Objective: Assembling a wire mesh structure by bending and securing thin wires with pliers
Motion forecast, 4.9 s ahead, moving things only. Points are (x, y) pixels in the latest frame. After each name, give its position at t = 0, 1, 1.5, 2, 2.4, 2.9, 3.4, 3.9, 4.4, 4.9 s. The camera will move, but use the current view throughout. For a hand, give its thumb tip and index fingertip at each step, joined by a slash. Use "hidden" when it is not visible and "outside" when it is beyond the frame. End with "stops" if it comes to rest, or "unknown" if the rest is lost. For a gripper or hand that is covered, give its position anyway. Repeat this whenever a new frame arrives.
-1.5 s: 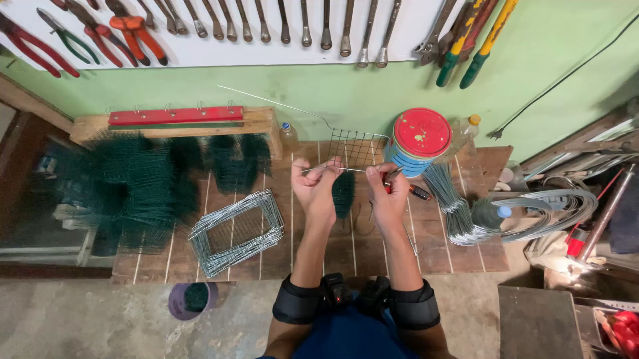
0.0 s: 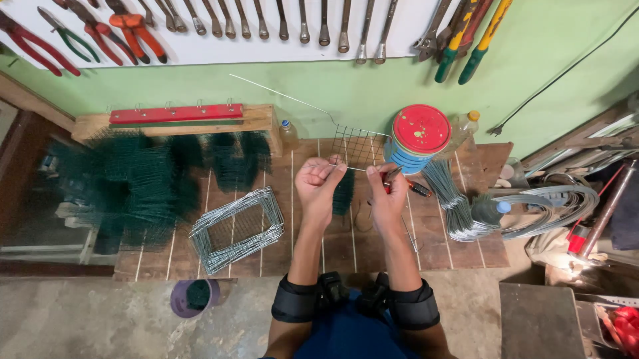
wire mesh panel fastened to a bent wire frame: (357, 149) (355, 148) (356, 146) (360, 143) (347, 148) (349, 145) (345, 151) (350, 146) (357, 144) (344, 148)
red-handled needle-nose pliers: (389, 179) (388, 179) (388, 179) (390, 176) (384, 178) (380, 178) (376, 180) (380, 179) (387, 173) (377, 179)
left hand: (342, 169)/(329, 166) (330, 166)/(327, 162) (332, 166)/(325, 164) (354, 174)/(340, 160) (343, 169)/(328, 168) (345, 176)/(329, 161) (343, 171)/(319, 167) (347, 176)/(327, 162) (353, 178)/(334, 158) (348, 174)/(320, 164)
right hand: (370, 170)/(378, 174) (370, 169)/(376, 175) (370, 170)/(377, 174) (372, 168)/(377, 172) (365, 170)/(370, 173) (363, 170)/(369, 177) (358, 172)/(363, 177) (362, 172)/(367, 177) (369, 169)/(374, 174) (359, 171)/(365, 176)

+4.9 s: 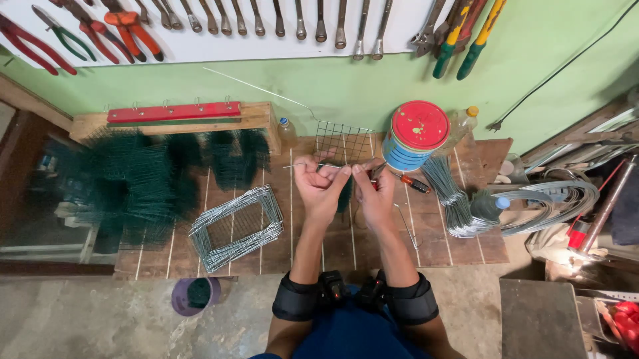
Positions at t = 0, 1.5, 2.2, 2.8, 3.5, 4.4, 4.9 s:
wire mesh panel fastened to a bent wire frame: (342, 145) (346, 149) (372, 191) (398, 175) (412, 176) (385, 179) (383, 173)
red-handled needle-nose pliers: (375, 176) (392, 172) (410, 181) (429, 194) (438, 207) (400, 202) (394, 195)
left hand: (346, 171)/(318, 162) (331, 165)/(319, 155) (350, 175)/(357, 161) (378, 169)/(382, 167) (398, 185)/(394, 191) (373, 210)/(373, 203) (370, 202)/(365, 192)
right hand: (357, 168)/(363, 173) (379, 165)/(374, 169) (390, 175)/(403, 153) (411, 185)/(422, 197) (420, 203)/(425, 206) (393, 203)/(395, 203) (392, 198)/(392, 191)

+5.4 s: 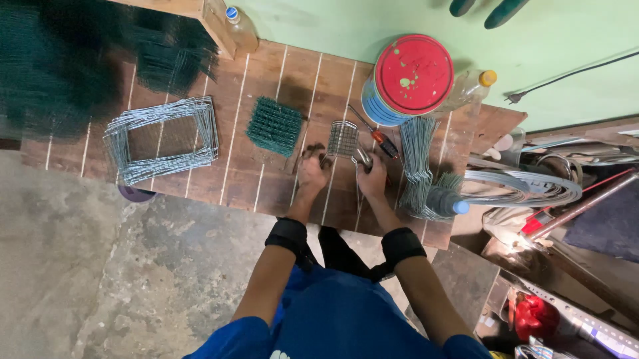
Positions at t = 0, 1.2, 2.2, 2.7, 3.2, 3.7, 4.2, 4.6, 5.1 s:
red-handled needle-nose pliers: (363, 159) (392, 183) stops
bent U-shaped wire with a long tail: hidden hidden (443, 203) (471, 196) (322, 88) (246, 86) (267, 78) (261, 75) (252, 82)
left hand: (327, 162)/(323, 149) (429, 199)/(425, 189) (435, 203)/(421, 204) (440, 198)/(444, 187) (296, 106)/(299, 87) (218, 102)/(220, 80) (239, 95)/(243, 77) (234, 92)/(236, 72) (228, 100)/(230, 83)
right hand: (360, 164)/(369, 152) (478, 205)/(477, 202) (462, 221)/(465, 218) (464, 229)/(469, 225) (351, 179)/(385, 113) (288, 157)/(306, 82) (289, 145)/(316, 72) (300, 132)/(320, 66) (293, 142)/(304, 81)

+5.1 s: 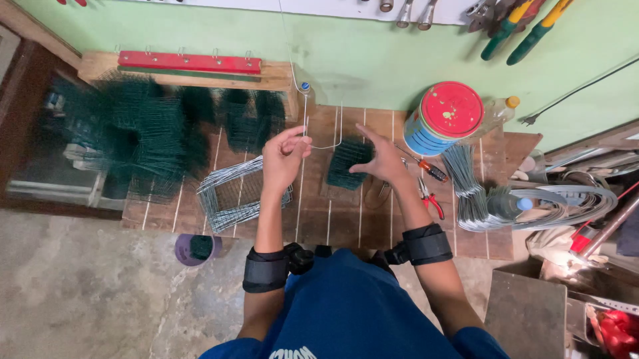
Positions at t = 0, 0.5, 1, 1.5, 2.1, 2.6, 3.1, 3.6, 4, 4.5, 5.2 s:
bent U-shaped wire with a long tail: (323, 126) (321, 130) (322, 129) (360, 140) (377, 128) (399, 133) (419, 146) (419, 153) (417, 152) (417, 154) (431, 160)
small square of green wire mesh: hidden (350, 157) (378, 133) (366, 131) (380, 119) (403, 125) (421, 140) (421, 149) (417, 149) (419, 151) (432, 159)
left hand: (304, 140)/(305, 128) (305, 144)/(304, 132) (305, 145)/(305, 132) (331, 151)/(336, 138) (342, 128)/(352, 118) (401, 153)/(397, 128) (432, 165)/(419, 132) (431, 169)/(415, 131) (429, 170)/(413, 133) (431, 174)/(415, 133) (440, 183)/(429, 139)
right hand: (351, 173)/(359, 123) (350, 173)/(356, 121) (377, 136)/(382, 132) (375, 144)/(378, 131) (389, 139)/(399, 136) (425, 138)/(417, 143) (456, 144)/(444, 142) (451, 151)/(438, 144) (449, 152)/(435, 144) (458, 161)/(452, 147) (477, 177)/(474, 165)

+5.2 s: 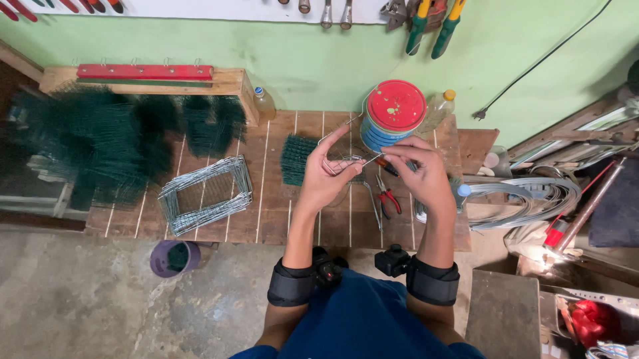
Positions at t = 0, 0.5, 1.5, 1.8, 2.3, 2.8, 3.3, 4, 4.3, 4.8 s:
red-handled needle-nose pliers: (386, 196) (386, 196) (386, 196) (386, 196) (386, 196) hidden hidden (379, 196) (377, 196) (386, 172)
bent U-shaped wire with a long tail: (347, 146) (348, 145) (354, 148) (350, 144) (337, 145) (334, 146) (332, 144) (298, 139) (290, 138) (276, 130)
small square of green wire mesh: (347, 145) (348, 144) (354, 148) (350, 144) (337, 144) (334, 144) (332, 142) (298, 137) (290, 136) (277, 128)
left hand: (357, 167)/(345, 127) (355, 167)/(345, 126) (362, 170)/(352, 126) (357, 167)/(345, 123) (344, 163)/(329, 127) (344, 164)/(330, 131) (343, 162)/(326, 128) (311, 154)/(289, 122) (303, 156)/(281, 124) (290, 147)/(268, 114)
right hand: (390, 159)/(385, 148) (388, 161)/(385, 149) (396, 159)/(393, 152) (387, 152)/(399, 143) (375, 151)/(389, 137) (370, 151)/(382, 143) (368, 148)/(382, 140) (376, 213)/(384, 197) (378, 204)/(382, 198) (394, 186)/(388, 170)

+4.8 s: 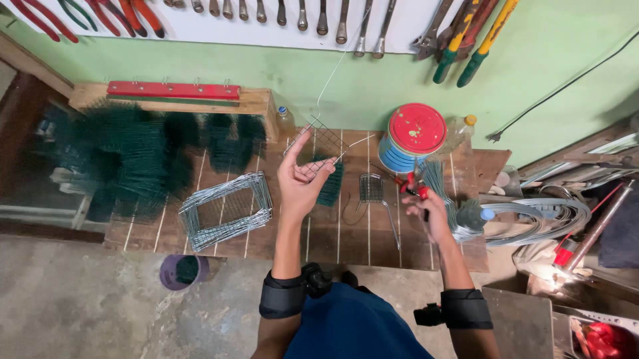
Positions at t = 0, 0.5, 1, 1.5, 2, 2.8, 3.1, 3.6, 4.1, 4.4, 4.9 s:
red-handled needle-nose pliers: (413, 189) (417, 155) (379, 169) (360, 166) (353, 169) (347, 173) (349, 173) (349, 173) (349, 171) (354, 173) (361, 162)
bent U-shaped wire with a long tail: (316, 148) (309, 143) (314, 146) (315, 150) (311, 153) (311, 159) (313, 160) (312, 158) (313, 159) (318, 162) (333, 166)
small square of green wire mesh: (316, 146) (309, 141) (314, 144) (315, 148) (310, 151) (310, 158) (312, 158) (311, 157) (312, 157) (318, 160) (332, 165)
left hand: (329, 165)/(309, 132) (324, 162)/(302, 125) (326, 162)/(305, 130) (325, 168)/(305, 134) (320, 173)/(298, 137) (316, 178)/(299, 141) (317, 178)/(301, 141) (318, 176)/(301, 139) (318, 176)/(303, 139) (315, 179)/(311, 145) (317, 184)/(325, 153)
right hand: (419, 202)/(412, 186) (436, 162)/(409, 139) (373, 170)/(387, 177) (359, 167)/(360, 163) (352, 172)/(352, 170) (349, 175)/(350, 174) (350, 176)/(353, 176) (349, 175)/(351, 172) (347, 173)/(349, 171) (350, 175)/(355, 167) (353, 173)/(361, 158)

